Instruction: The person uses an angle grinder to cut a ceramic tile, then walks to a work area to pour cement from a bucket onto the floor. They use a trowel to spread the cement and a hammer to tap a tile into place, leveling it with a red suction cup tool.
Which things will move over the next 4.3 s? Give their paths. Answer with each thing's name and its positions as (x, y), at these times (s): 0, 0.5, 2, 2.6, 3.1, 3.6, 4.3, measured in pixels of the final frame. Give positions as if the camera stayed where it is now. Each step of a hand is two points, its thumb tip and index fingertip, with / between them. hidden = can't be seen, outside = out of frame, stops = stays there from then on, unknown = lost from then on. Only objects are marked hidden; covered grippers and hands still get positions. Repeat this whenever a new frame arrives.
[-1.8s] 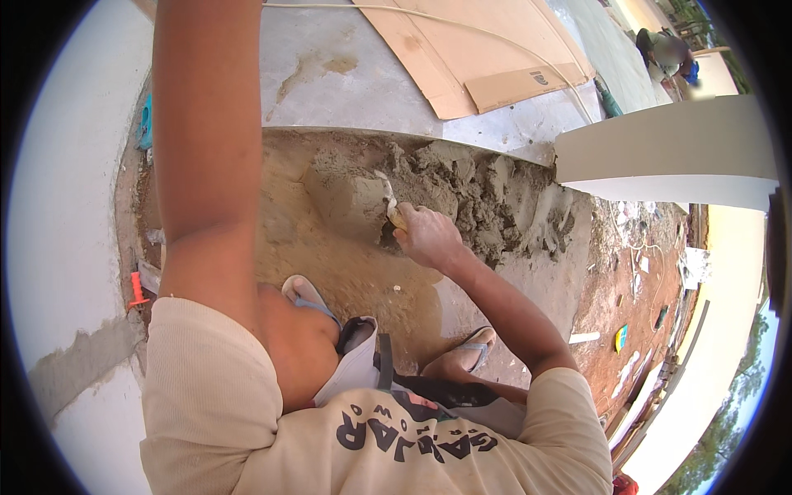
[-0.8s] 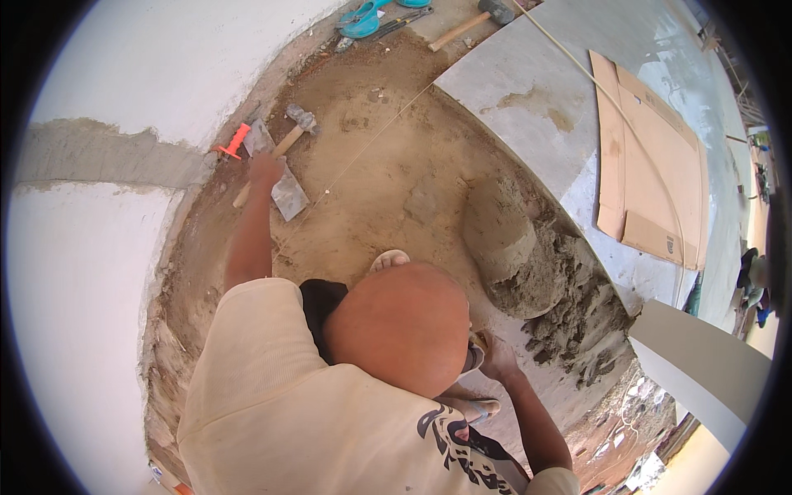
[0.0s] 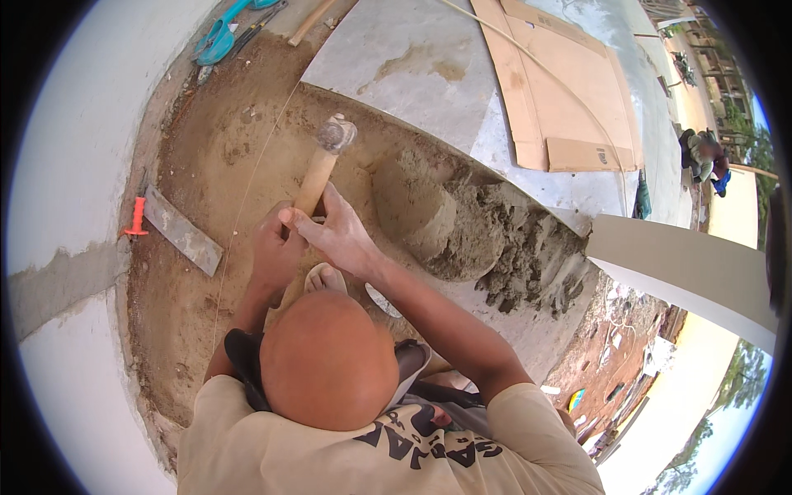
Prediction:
ball-peen hammer with wooden handle: (319, 171) (480, 198) (527, 237) (523, 236) (527, 233) (529, 226) (513, 223)
chisel with orange hand guard: (139, 214) (140, 219) (482, 194) (476, 185) (475, 180) (476, 177) (480, 176)
left hand: (301, 220)/(301, 227) (156, 194)/(140, 189) (472, 166)/(481, 173) (465, 160)/(472, 165) (463, 154)/(470, 159) (463, 152)/(471, 156) (469, 153)/(478, 158)
right hand: (302, 209)/(313, 194) (456, 191)/(459, 187) (513, 247)/(517, 235) (509, 250)/(513, 236) (508, 248)/(518, 232) (520, 232)/(512, 223) (505, 227)/(504, 233)

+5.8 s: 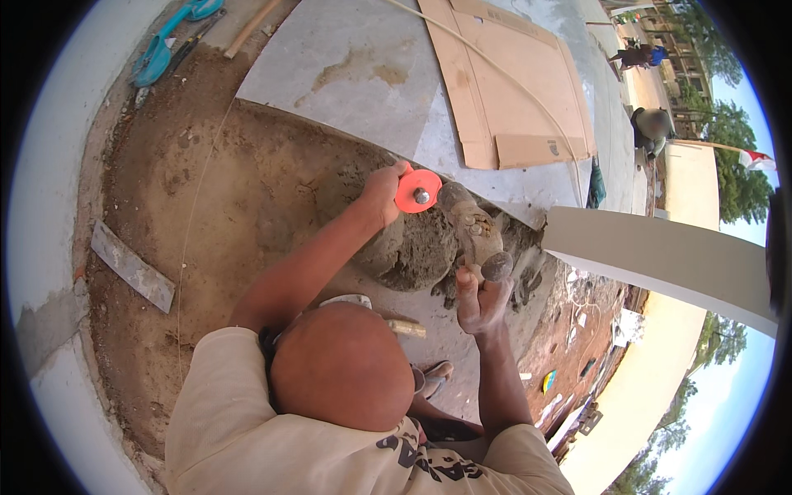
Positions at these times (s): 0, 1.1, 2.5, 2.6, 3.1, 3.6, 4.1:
ball-peen hammer with wooden handle: (476, 251) (445, 233) (480, 240) (483, 241) (478, 247) (472, 227) (361, 200)
chisel with orange hand guard: (416, 189) (416, 183) (427, 196) (429, 193) (429, 189) (423, 214) (366, 234)
left hand: (406, 163)/(412, 165) (405, 160)/(413, 162) (418, 169)/(424, 173) (417, 167)/(425, 170) (415, 164)/(424, 168) (421, 187)/(425, 191) (383, 197)/(381, 201)
right hand: (458, 269)/(463, 260) (435, 241)/(448, 239) (469, 248)/(475, 251) (469, 252)/(475, 251) (455, 255)/(464, 247) (463, 232)/(477, 222) (381, 246)/(399, 198)

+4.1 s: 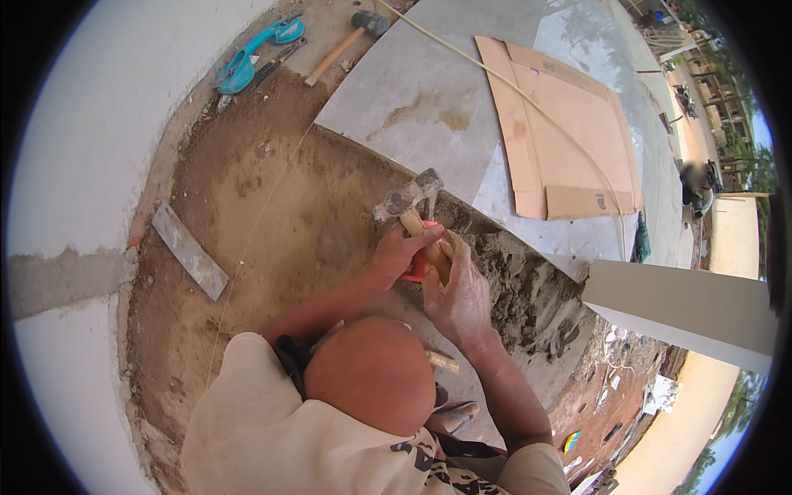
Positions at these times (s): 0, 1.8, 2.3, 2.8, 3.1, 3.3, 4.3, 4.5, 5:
ball-peen hammer with wooden handle: (418, 230) (403, 216) (384, 209) (341, 210) (334, 229) (337, 207) (343, 203) (328, 223) (339, 213)
chisel with orange hand guard: (418, 262) (339, 174) (330, 167) (313, 154) (320, 153) (318, 151) (331, 151) (324, 156) (342, 173)
left hand: (438, 230)/(436, 234) (330, 148)/(341, 151) (319, 142)/(332, 144) (307, 142)/(320, 143) (305, 147)/(318, 143) (305, 144)/(318, 139) (311, 142)/(326, 136) (307, 147)/(321, 141) (326, 152)/(336, 155)
right hand: (431, 272)/(452, 232) (395, 258)/(402, 250) (379, 256)/(391, 239) (344, 245)/(362, 232) (336, 254)/(354, 236) (344, 245)/(362, 235) (347, 241)/(366, 235) (339, 254)/(357, 244) (348, 249)/(366, 241)

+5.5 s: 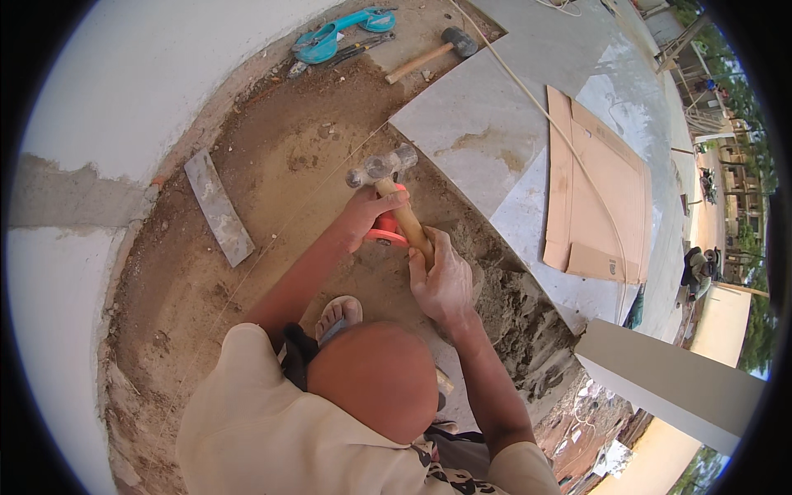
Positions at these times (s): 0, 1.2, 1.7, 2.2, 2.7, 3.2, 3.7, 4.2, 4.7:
pointed steel trowel with wooden handle: (443, 381) (409, 351) (489, 385) (529, 388) (554, 391) (548, 393) (521, 387) (546, 363) (551, 354)
ball-peen hammer with wooden handle: (401, 210) (239, 211) (230, 224) stops
chisel with orange hand guard: (386, 226) (200, 189) hidden hidden hidden (186, 174) stops
left hand: (400, 191)/(404, 193) (215, 181)/(221, 161) (209, 156)/(206, 149) (335, 93)/(330, 83) (482, 148)/(486, 129) (512, 205)/(523, 171) (571, 215)/(574, 181) (545, 207)/(545, 172) (528, 182)/(523, 145)
right hand: (416, 251)/(432, 228) (414, 374)/(424, 362) (483, 410)/(489, 400) (497, 405)/(505, 401) (526, 394)/(531, 395) (524, 382)/(512, 383) (492, 381)/(494, 378) (526, 365)/(532, 364) (534, 357)/(536, 356)

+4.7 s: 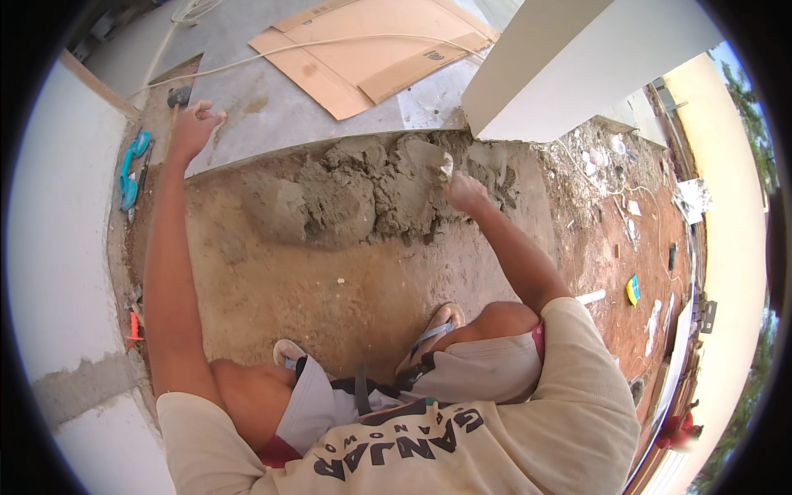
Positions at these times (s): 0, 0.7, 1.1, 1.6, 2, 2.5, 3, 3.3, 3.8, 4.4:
pointed steel trowel with wooden handle: (439, 166) (445, 154) (456, 168) (399, 190) (364, 218) (378, 155) (403, 169) (377, 207) (349, 228) (356, 160)
left hand: (221, 117)/(208, 107) (166, 129)/(163, 125) (149, 157)/(144, 158) (165, 147)/(161, 146) (159, 151)/(153, 152) (178, 122)/(175, 125) (181, 119)/(176, 122) (188, 111)/(182, 112) (181, 107)/(174, 108) (185, 104)/(181, 102)
right hand: (451, 186)/(458, 183) (449, 189)/(449, 183) (452, 193)/(454, 193) (403, 202)/(404, 213) (382, 236)/(396, 234) (391, 174)/(405, 166) (414, 198)/(425, 185) (386, 230)/(396, 219) (360, 240)/(370, 230) (363, 172)/(360, 152)

